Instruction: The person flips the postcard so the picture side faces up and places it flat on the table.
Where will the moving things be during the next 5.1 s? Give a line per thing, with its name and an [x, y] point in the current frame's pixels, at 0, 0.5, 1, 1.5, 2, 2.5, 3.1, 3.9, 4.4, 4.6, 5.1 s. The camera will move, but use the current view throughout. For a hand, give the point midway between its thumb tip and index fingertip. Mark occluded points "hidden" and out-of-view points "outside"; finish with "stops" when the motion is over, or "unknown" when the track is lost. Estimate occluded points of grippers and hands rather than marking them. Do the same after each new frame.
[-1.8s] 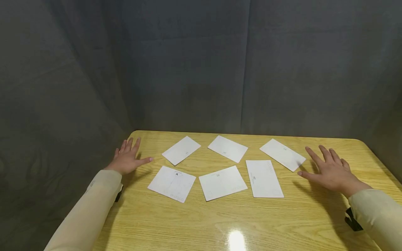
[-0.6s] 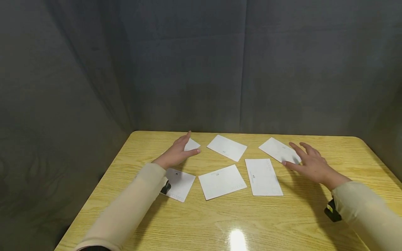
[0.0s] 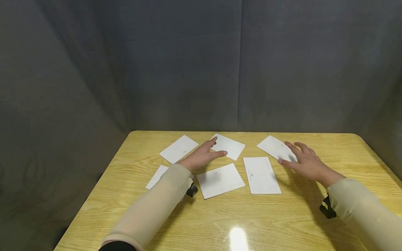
teal postcard with three lines of text and white back: [262, 175] [262, 175] [262, 175] [262, 175] [263, 175] [263, 173] [265, 168] [264, 167] [264, 165] [264, 163] [264, 155]
left hand: [221, 143] [236, 153] [247, 161] [247, 166] [251, 167] [249, 165] [247, 159] [246, 159] [247, 161] [247, 160] [248, 156]
right hand: [278, 150] [274, 153] [270, 162] [270, 164] [272, 167] [272, 166] [271, 162] [271, 160] [272, 160] [273, 158] [276, 153]

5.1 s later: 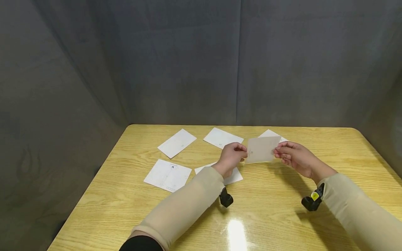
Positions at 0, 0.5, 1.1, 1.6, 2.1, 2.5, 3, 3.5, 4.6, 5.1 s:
teal postcard with three lines of text and white back: [262, 149] [262, 156] [263, 163] [264, 167] [268, 169] stops
left hand: [246, 151] [245, 152] [246, 157] [248, 162] [248, 158] [251, 148] [259, 143] [268, 144] [271, 141] [268, 140]
right hand: [273, 148] [270, 152] [272, 162] [273, 163] [274, 160] [283, 151] [286, 144] [286, 140] [283, 140] unknown

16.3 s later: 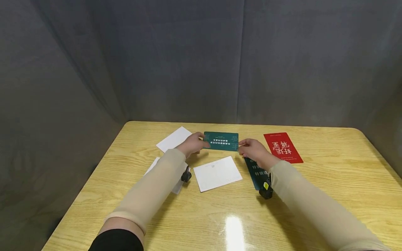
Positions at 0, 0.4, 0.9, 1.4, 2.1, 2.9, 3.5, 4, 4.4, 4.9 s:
blue postcard with white back: [217, 174] [217, 174] [217, 174] [219, 172] [220, 172] [218, 158] [217, 157] [216, 152] [217, 153] [217, 155]

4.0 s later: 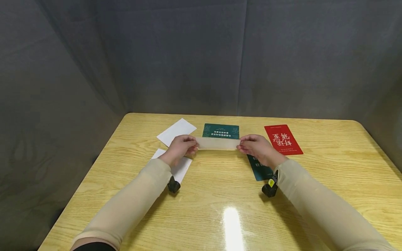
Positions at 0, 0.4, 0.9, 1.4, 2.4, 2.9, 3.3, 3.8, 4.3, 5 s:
blue postcard with white back: [218, 144] [219, 145] [219, 147] [220, 153] [218, 157] stops
left hand: [198, 141] [199, 142] [200, 144] [200, 150] [189, 135] [173, 128] [171, 124] [171, 124] [174, 123] [175, 124]
right hand: [239, 141] [239, 141] [239, 142] [239, 147] [234, 145] [219, 142] [208, 140] [200, 139] [194, 140] [189, 139]

